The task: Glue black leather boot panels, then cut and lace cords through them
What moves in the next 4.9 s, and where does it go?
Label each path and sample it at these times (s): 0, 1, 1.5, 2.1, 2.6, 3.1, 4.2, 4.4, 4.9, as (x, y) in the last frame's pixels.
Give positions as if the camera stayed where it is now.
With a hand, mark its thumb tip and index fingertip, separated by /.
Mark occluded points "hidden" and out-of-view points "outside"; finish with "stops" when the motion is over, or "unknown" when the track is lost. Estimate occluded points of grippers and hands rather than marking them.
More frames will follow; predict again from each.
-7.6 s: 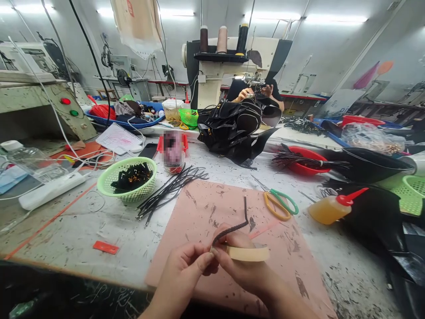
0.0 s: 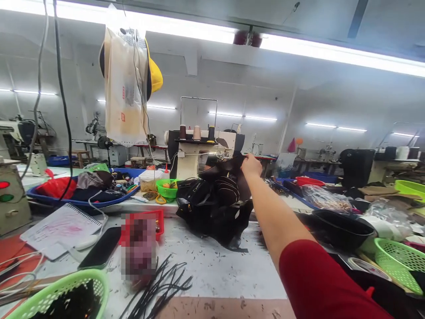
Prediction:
bunch of black and gold zipper pulls: hidden hidden hidden hidden hidden hidden hidden outside (79, 316)
right hand: (244, 157)/(245, 157) outside unknown

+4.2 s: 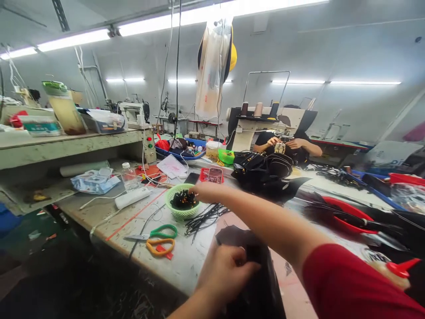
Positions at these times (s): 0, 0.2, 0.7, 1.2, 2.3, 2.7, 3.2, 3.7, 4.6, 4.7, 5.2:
black leather boot upper: (251, 270) (235, 262) (239, 261) (269, 285) (277, 294) (284, 292) (288, 299) (288, 301) (284, 297) (285, 298) (289, 301)
bunch of black and gold zipper pulls: hidden (174, 202) (203, 184) (309, 258) (347, 269) stops
gold zipper slider with black tab: hidden hidden hidden hidden (273, 221) (319, 237) (305, 247) (299, 250) (285, 255) (285, 257) (286, 262)
left hand: (257, 265)/(241, 274) (243, 268)/(224, 274) (243, 260)/(232, 275) (277, 274)/(268, 289) (285, 275)/(271, 286) (293, 269)/(282, 279) (297, 273)/(289, 280) (299, 273)/(288, 280) (288, 270)/(281, 274) (287, 270)/(281, 270) (295, 269)/(289, 271)
right hand: (196, 200)/(189, 196) (178, 207)/(174, 200) (203, 183)/(203, 181) (293, 238)/(290, 234) (267, 220)/(268, 220) (313, 246)/(302, 241) (302, 249)/(290, 244) (295, 249)/(287, 245) (286, 250)/(286, 257) (287, 248)/(286, 256) (288, 254)/(289, 263)

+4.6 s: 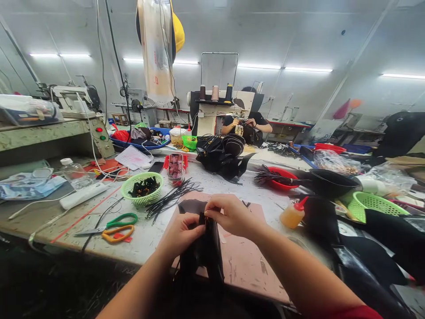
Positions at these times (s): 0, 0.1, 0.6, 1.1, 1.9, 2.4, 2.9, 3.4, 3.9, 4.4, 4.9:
black leather boot upper: (201, 246) (201, 247) (202, 248) (199, 249) (198, 255) (197, 266) (200, 265) (197, 252) (198, 249) (201, 249) (193, 244)
gold zipper slider with black tab: (205, 217) (205, 218) (204, 221) (203, 225) hidden hidden hidden (201, 243) (202, 252) (203, 259) (203, 267)
left hand: (208, 227)/(206, 232) (206, 227)/(206, 229) (210, 224)/(211, 228) (204, 233)/(208, 234) (210, 238)/(210, 242) (205, 246)/(205, 254) (189, 244)/(202, 237) (192, 250)/(197, 232) (208, 225)/(209, 231) (205, 207)/(202, 217) (192, 197)/(188, 209)
right hand: (207, 213)/(206, 218) (207, 211)/(206, 217) (206, 215)/(206, 221) (206, 218)/(207, 222) (203, 224)/(204, 232) (202, 233)/(200, 241) (197, 224)/(200, 230) (200, 220)/(202, 226) (218, 240)/(205, 233) (207, 220)/(202, 226) (208, 282)/(201, 285)

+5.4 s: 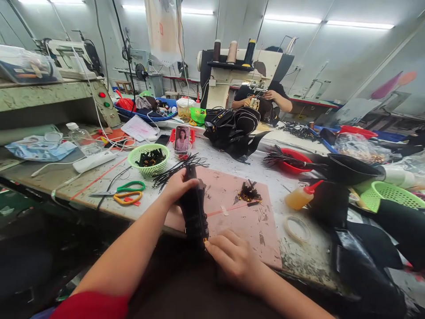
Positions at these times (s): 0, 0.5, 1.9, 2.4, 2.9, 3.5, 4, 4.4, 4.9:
black leather boot upper: (194, 210) (192, 210) (200, 213) (192, 205) (197, 210) (209, 225) (206, 221) (201, 224) (202, 208)
gold zipper slider with black tab: (205, 240) (201, 242) (222, 175) (226, 177) (224, 190) (213, 199) (214, 197) (212, 213) (210, 216)
right hand: (213, 249)/(205, 248) (208, 240)/(201, 244) (216, 187)/(223, 173) (231, 189)/(223, 187) (221, 194)/(224, 187) (223, 198)/(215, 204) (222, 208)/(214, 212) (224, 231)/(217, 239) (219, 287)/(209, 278)

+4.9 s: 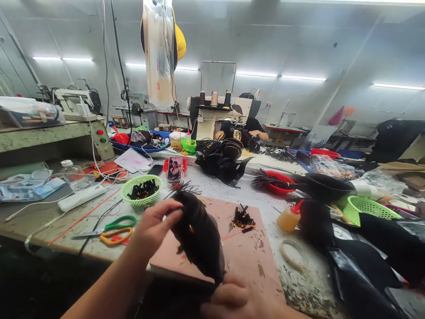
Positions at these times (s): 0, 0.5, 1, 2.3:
black leather boot upper: (199, 237) (197, 254) (196, 246) (195, 259)
left hand: (189, 215)/(192, 219) (197, 222)/(199, 227) (202, 217)/(198, 218) (212, 210)/(209, 200)
right hand: outside/(209, 317) (214, 232)/(220, 223) (196, 263)/(203, 257) (218, 311)/(221, 318)

